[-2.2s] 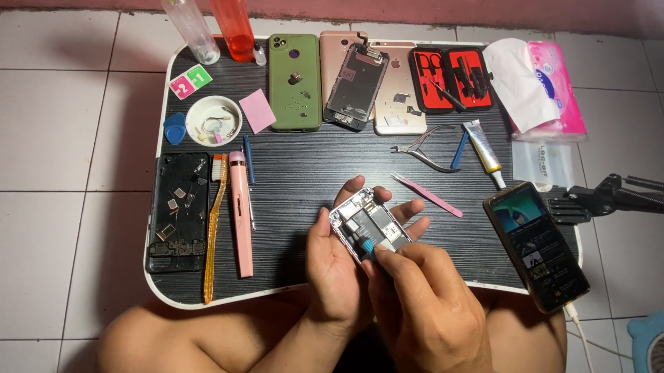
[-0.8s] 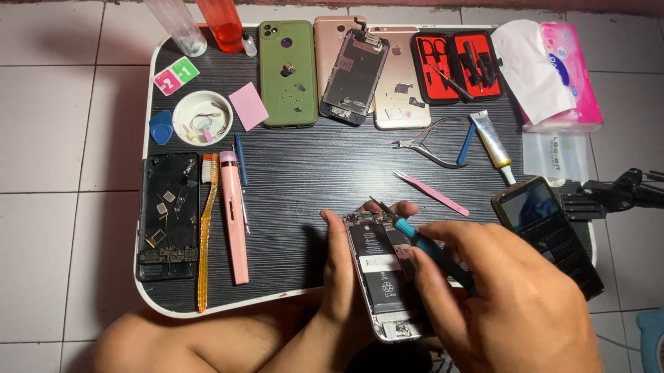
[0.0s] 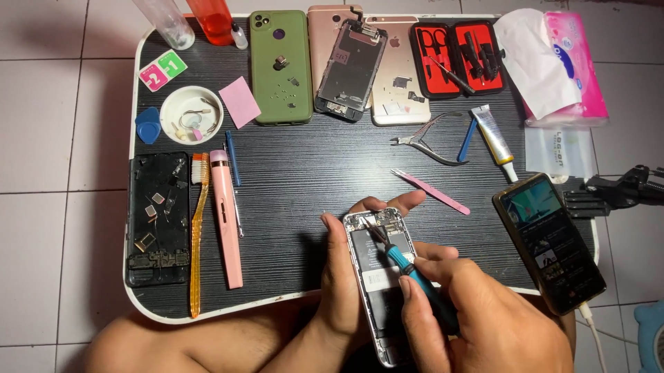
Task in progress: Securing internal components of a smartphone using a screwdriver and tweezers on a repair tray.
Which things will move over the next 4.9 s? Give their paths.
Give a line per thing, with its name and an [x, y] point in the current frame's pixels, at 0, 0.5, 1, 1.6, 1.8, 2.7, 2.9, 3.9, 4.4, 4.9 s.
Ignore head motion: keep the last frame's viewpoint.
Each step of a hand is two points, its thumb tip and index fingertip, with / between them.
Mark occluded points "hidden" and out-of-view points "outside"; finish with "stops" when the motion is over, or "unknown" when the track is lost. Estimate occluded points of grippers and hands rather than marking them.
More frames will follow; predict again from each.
opened smartphone with exposed battery: [386, 284] [390, 277] [390, 279] [392, 272] [391, 271] [384, 250] stops
teal and black screwdriver: [411, 274] [401, 280] [401, 282] [393, 277] [396, 280] [383, 265] [381, 266] [377, 259] [376, 263] [375, 265]
left hand: [326, 217]/[381, 212] [332, 219]/[373, 212] [331, 222]/[373, 214] [331, 225]/[374, 219] [331, 232]/[380, 220] [329, 239]/[372, 219] [328, 238]/[369, 217] [324, 237]/[367, 217] [324, 242]/[369, 220] [326, 243]/[370, 220]
right hand: [412, 280]/[420, 259] [404, 290]/[412, 274] [400, 294]/[411, 274] [392, 295]/[408, 274] [386, 297]/[407, 270] [388, 277]/[397, 270] [377, 279]/[388, 273] [375, 271]/[388, 276] [383, 275]/[390, 282] [382, 272]/[390, 277]

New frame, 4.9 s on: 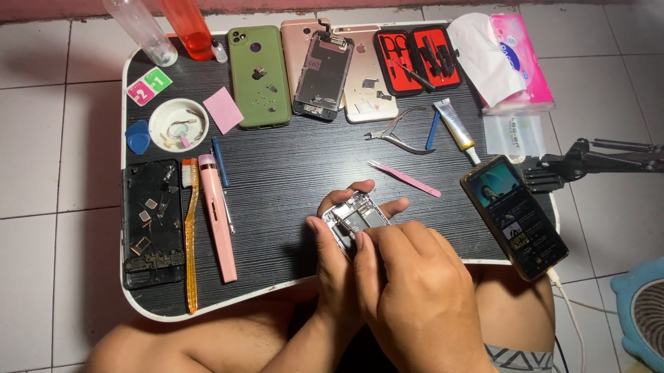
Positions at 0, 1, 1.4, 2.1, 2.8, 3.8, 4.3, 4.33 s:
teal and black screwdriver: [354, 236] [359, 242] [363, 246] [365, 249] [359, 241] [366, 251] [361, 249] [360, 249]
right hand: [360, 241]/[368, 246] [354, 250]/[368, 237] [356, 254]/[367, 240] [358, 256]/[362, 242] [357, 255]/[378, 264] [359, 260]/[371, 246] [357, 263]/[373, 261] [358, 260]/[372, 258]

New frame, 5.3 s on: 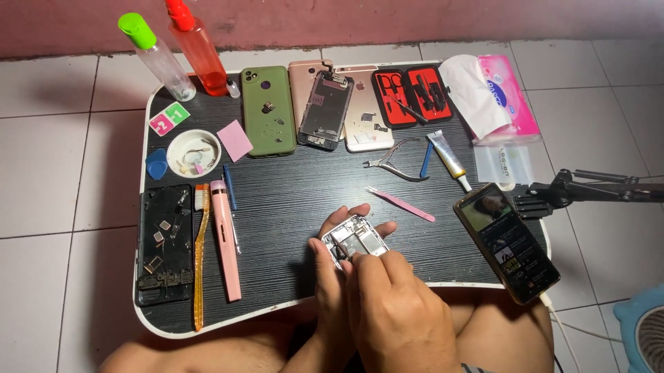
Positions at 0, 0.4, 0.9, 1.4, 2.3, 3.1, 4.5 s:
opened smartphone with exposed battery: [356, 243] [354, 242] [357, 243] [358, 244] [358, 281] [335, 293] [315, 299]
teal and black screwdriver: [345, 257] [349, 252] [357, 255] [354, 256] [432, 212] stops
left hand: [307, 244]/[344, 215] [306, 240]/[341, 211] [311, 241]/[345, 208] [310, 243]/[347, 208] [296, 229]/[348, 199] [310, 236]/[344, 226] [247, 196]/[332, 169]
right hand: [350, 268]/[363, 274] [349, 260]/[364, 270] [353, 265]/[370, 279] [352, 272]/[375, 283] [424, 300]/[413, 260] [403, 167]/[407, 152] [396, 205]/[356, 190]

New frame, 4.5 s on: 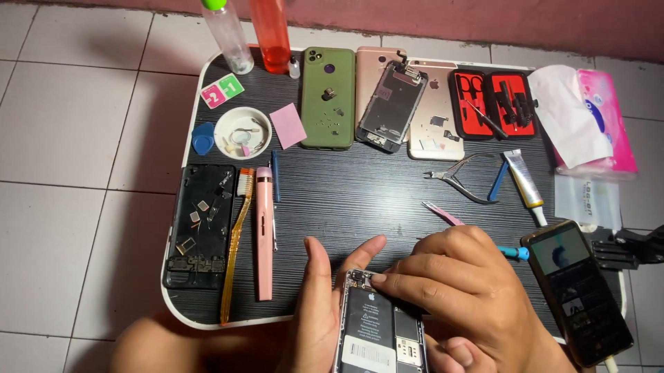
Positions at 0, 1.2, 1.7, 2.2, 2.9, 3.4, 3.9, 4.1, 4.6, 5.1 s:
opened smartphone with exposed battery: [379, 342] [395, 321] [400, 291] [407, 287] [417, 300] [412, 298] [405, 269] [403, 261] [395, 263] [400, 268]
left hand: [310, 202]/[408, 184] [299, 228]/[372, 205] [349, 224]/[386, 200] [372, 236]/[414, 215] [379, 234]/[399, 251] [374, 229]/[392, 237] [361, 227]/[365, 206] [359, 221]/[358, 202] [358, 217]/[380, 201] [364, 221]/[389, 203]
right hand: [509, 255]/[441, 217] [494, 290]/[426, 239] [452, 317]/[426, 298] [452, 319]/[441, 301] [472, 341]/[458, 332] [448, 347]/[447, 337] [456, 314]/[471, 289] [479, 327]/[463, 274] [418, 328]/[436, 284] [448, 297]/[440, 290]

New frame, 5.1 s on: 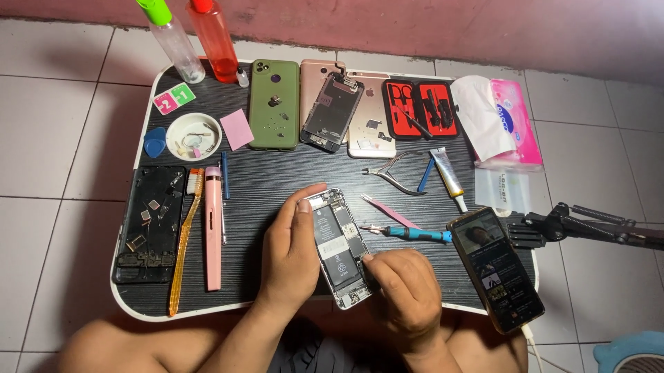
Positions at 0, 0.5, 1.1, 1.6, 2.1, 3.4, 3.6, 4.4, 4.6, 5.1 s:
opened smartphone with exposed battery: [338, 248] [316, 238] [314, 236] [321, 234] [324, 232] [315, 224] stops
teal and black screwdriver: [410, 233] [410, 233] [410, 233] [387, 230] [373, 213] [379, 226] stops
pink tweezers: [392, 213] [392, 213] [392, 213] [392, 213] [392, 213] [387, 185] [385, 187] [309, 259] [304, 259] [289, 233]
left hand: [302, 204]/[327, 189] [274, 213]/[286, 190] [289, 232]/[264, 215] [294, 238]/[274, 210] [323, 256]/[315, 205] [273, 128]/[270, 127] [269, 130]/[269, 134] [275, 257]/[254, 208] [265, 259]/[244, 209] [228, 266]/[247, 239]
right hand: [374, 266]/[368, 262] [366, 283]/[359, 268] [353, 284]/[354, 265] [396, 244]/[399, 228] [381, 228]/[379, 211] [395, 201]/[400, 192] [385, 199]/[397, 191] [298, 267]/[292, 249] [290, 266]/[288, 252] [285, 250]/[276, 238]

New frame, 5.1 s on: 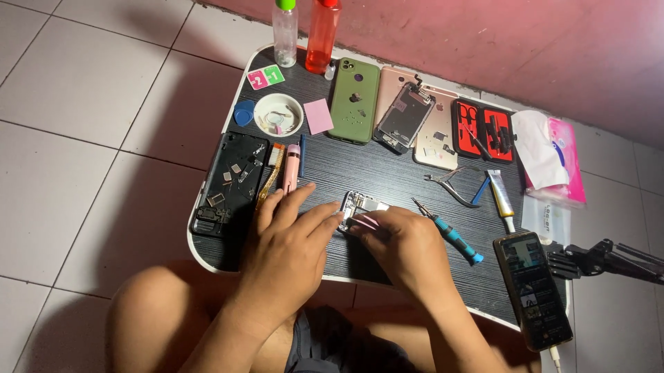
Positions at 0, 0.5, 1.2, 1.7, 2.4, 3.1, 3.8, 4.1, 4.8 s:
opened smartphone with exposed battery: [368, 212] [368, 212] [389, 224] stops
pink tweezers: [368, 221] [359, 216] [467, 239] [430, 226] [427, 227] stops
left hand: [320, 237]/[341, 216] [325, 234]/[344, 225] [359, 214]/[362, 216] [358, 211]/[360, 214] [355, 215]/[364, 218] [357, 217]/[364, 218] [362, 217]/[365, 208] [358, 218]/[364, 209] [355, 214]/[362, 214]
right hand: [360, 235]/[356, 222] [353, 228]/[357, 225] [405, 281]/[435, 216] [390, 237]/[386, 224] stops

